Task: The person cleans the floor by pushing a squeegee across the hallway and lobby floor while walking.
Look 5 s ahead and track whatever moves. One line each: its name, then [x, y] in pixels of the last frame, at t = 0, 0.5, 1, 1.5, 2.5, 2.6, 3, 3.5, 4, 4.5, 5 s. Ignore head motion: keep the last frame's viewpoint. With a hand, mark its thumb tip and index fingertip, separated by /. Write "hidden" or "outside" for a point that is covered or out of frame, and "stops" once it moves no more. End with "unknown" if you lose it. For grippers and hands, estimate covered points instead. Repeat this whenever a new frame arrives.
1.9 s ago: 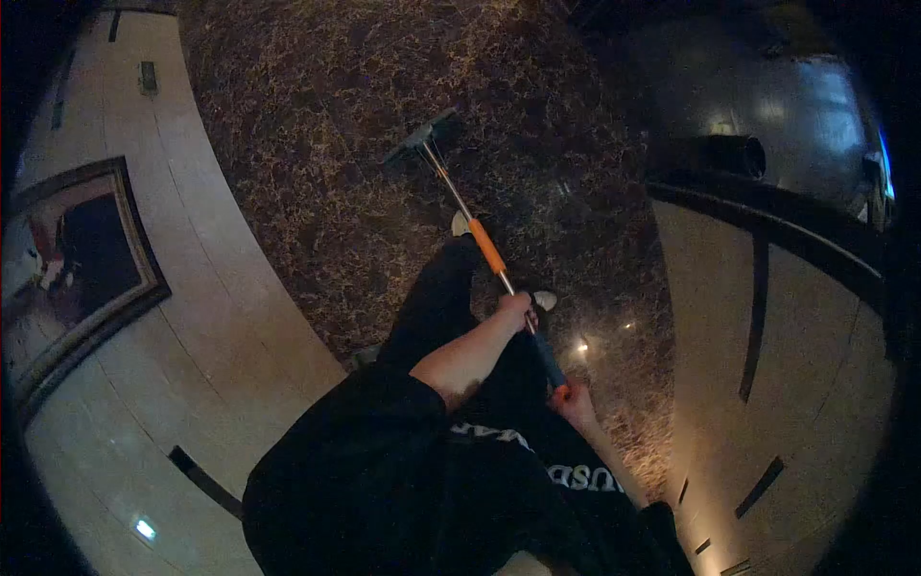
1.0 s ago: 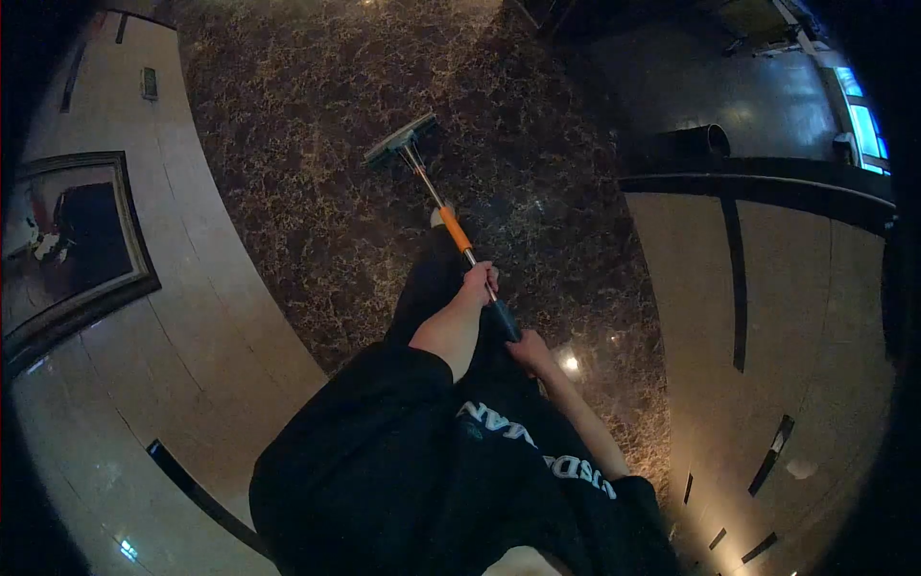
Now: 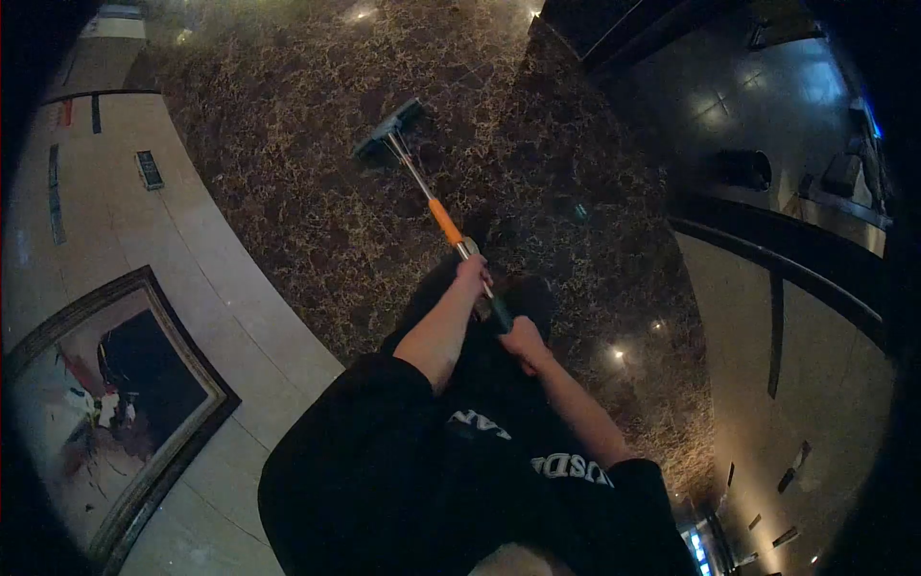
teal squeegee mop with orange grip: [445, 222] [426, 198] [396, 157] [336, 101] [285, 11] [279, 7] outside outside outside outside outside
left hand: [482, 258]/[481, 264] [482, 247]/[476, 250] [445, 212]/[441, 212] [370, 137]/[370, 141] [312, 24]/[314, 28] [305, 15]/[308, 21] [282, 4]/[284, 6] outside outside outside [182, 42]/[184, 42]
right hand: [503, 337]/[512, 334] [494, 308]/[503, 315] [460, 259]/[465, 263] [374, 174]/[382, 180] [302, 26]/[313, 29] [297, 19]/[309, 21] [272, 8]/[284, 9] outside unknown

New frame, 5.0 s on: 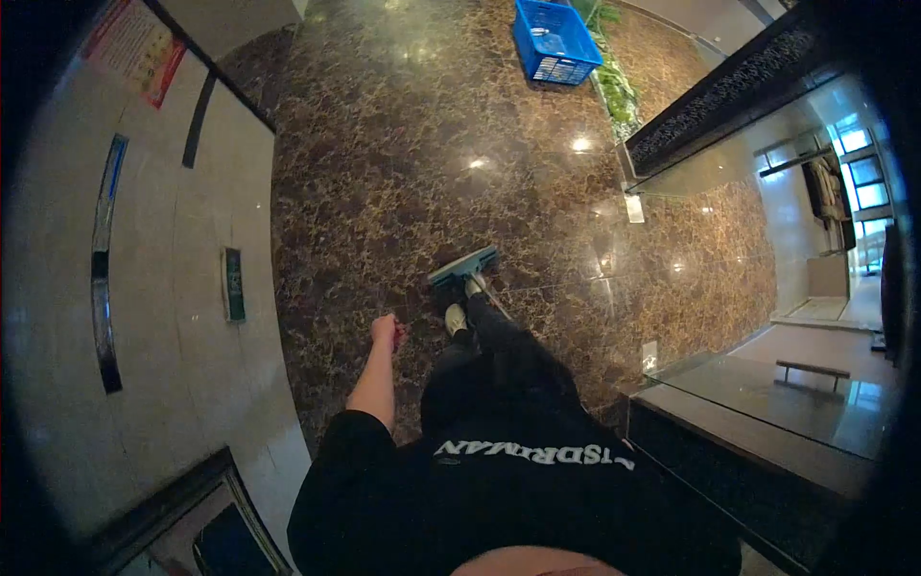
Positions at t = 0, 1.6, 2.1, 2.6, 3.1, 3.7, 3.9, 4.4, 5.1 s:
teal squeegee mop with orange grip: [504, 312] [485, 306] [448, 352] [442, 443] [459, 510] [455, 510] [453, 487] [462, 378] [466, 224]
left hand: [394, 317]/[397, 319] [334, 443]/[332, 444] [333, 376]/[333, 379] [338, 466]/[336, 463] [418, 497]/[416, 496] [404, 500]/[404, 498] [375, 475]/[375, 475] [339, 408]/[339, 408] [373, 320]/[373, 322]
right hand: [598, 437]/[605, 445] [511, 406]/[513, 413] [449, 439]/[454, 444] [438, 522]/[443, 522] [455, 570]/[456, 571] [473, 570]/[459, 567] [467, 551]/[453, 547] [488, 452]/[472, 444] [483, 335]/[458, 333]

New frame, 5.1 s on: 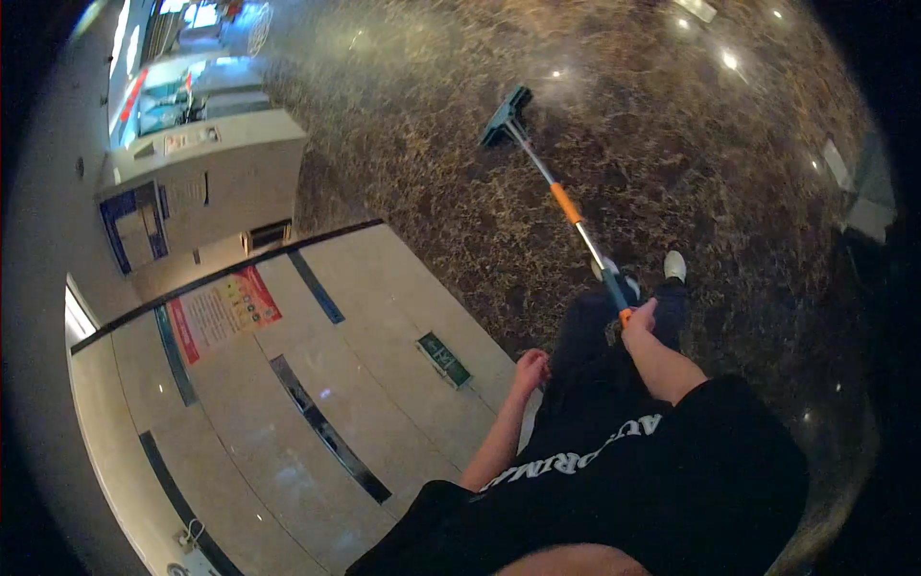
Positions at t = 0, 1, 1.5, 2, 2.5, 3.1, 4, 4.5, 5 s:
teal squeegee mop with orange grip: [566, 203] [391, 65] [359, 42] [307, 30] [293, 32] [286, 34] [251, 42] [240, 35] [243, 32]
left hand: [544, 357]/[547, 358] [395, 175]/[399, 178] [337, 107]/[340, 107] [286, 98]/[288, 100] [293, 47]/[295, 49] [252, 64]/[253, 64] [236, 81]/[237, 81] [238, 79]/[239, 79] [232, 63]/[234, 63]
right hand: [654, 299]/[631, 310] [452, 75]/[449, 98] [402, 38]/[399, 57] [333, 21]/[335, 35] [309, 32]/[312, 41] [296, 28]/[297, 38] [256, 41]/[257, 48] [245, 35]/[244, 42] [246, 31]/[245, 38]

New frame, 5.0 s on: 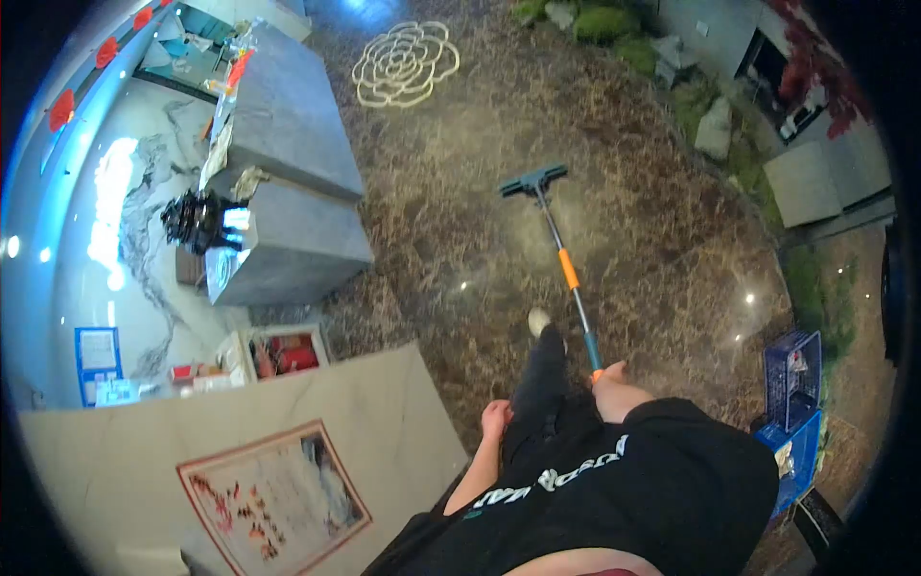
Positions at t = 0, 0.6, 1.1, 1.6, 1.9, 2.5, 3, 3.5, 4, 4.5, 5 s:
teal squeegee mop with orange grip: [568, 269] [505, 161] [480, 85] [452, 44] [430, 19] outside outside outside outside outside outside
left hand: [504, 403]/[508, 404] [426, 269]/[430, 270] [437, 162]/[439, 167] [397, 129]/[399, 134] [367, 110]/[370, 111] [391, 50]/[391, 53] [380, 6]/[382, 7] outside outside outside outside
right hand: [623, 360]/[602, 372] [560, 228]/[548, 249] [523, 127]/[511, 144] [482, 68]/[471, 79] [452, 31]/[440, 41] [440, 8]/[432, 17] outside/[438, 2] outside outside outside outside

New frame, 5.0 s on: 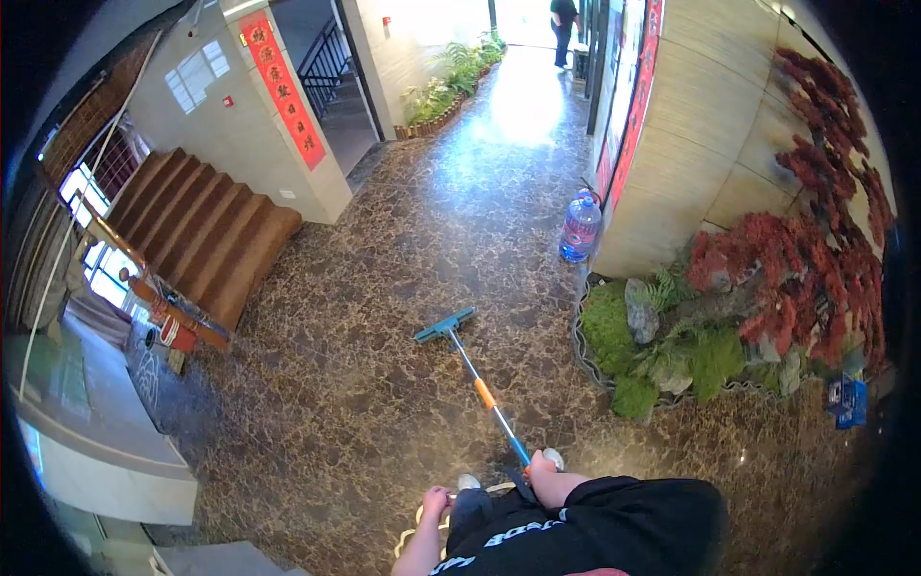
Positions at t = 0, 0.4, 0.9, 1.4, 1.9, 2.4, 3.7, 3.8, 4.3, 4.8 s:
teal squeegee mop with orange grip: [485, 393] [473, 411] [477, 442] [462, 484] [434, 489] [408, 443] [435, 379] [432, 373] [418, 310] [409, 315]
left hand: [447, 492]/[449, 493] [399, 510]/[400, 513] [489, 506]/[489, 511] [473, 547]/[473, 549] [416, 565]/[410, 562] [390, 524]/[384, 522] [424, 461]/[420, 462] [422, 455]/[417, 456] [404, 381]/[402, 382] [392, 386]/[388, 389]
right hand: [542, 451]/[534, 467] [507, 482]/[511, 493] [503, 505]/[505, 516] [493, 574]/outside outside [480, 529]/[480, 534] [519, 491]/[518, 496] [511, 485]/[510, 491] [458, 373]/[456, 379] [459, 434]/[457, 439]

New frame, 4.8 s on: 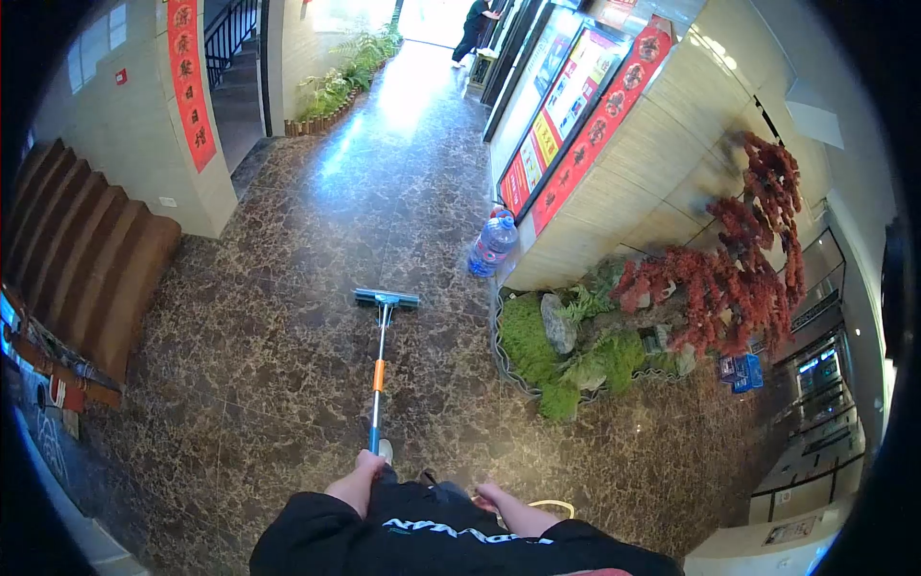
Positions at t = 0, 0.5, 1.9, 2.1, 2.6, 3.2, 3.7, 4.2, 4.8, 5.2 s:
teal squeegee mop with orange grip: [378, 376] [399, 413] [351, 383] [354, 389] [384, 368] [422, 331] [419, 273] [416, 251] [418, 316] [393, 343]
left hand: [384, 460]/[378, 464] [404, 490]/[400, 490] [341, 468]/[337, 467] [349, 472]/[343, 470] [387, 455]/[384, 458] [428, 408]/[429, 414] [425, 341]/[423, 346] [416, 317]/[415, 320] [419, 396]/[416, 399] [383, 425]/[378, 428]
right hand: [473, 489]/[473, 494] [476, 494]/[475, 500] [370, 380]/[367, 381] [331, 364]/[329, 365] [508, 457]/[505, 460] [502, 458]/[499, 461] [591, 218]/[576, 213] [619, 104]/[597, 105] [737, 238]/[717, 257] [771, 348]/[739, 374]

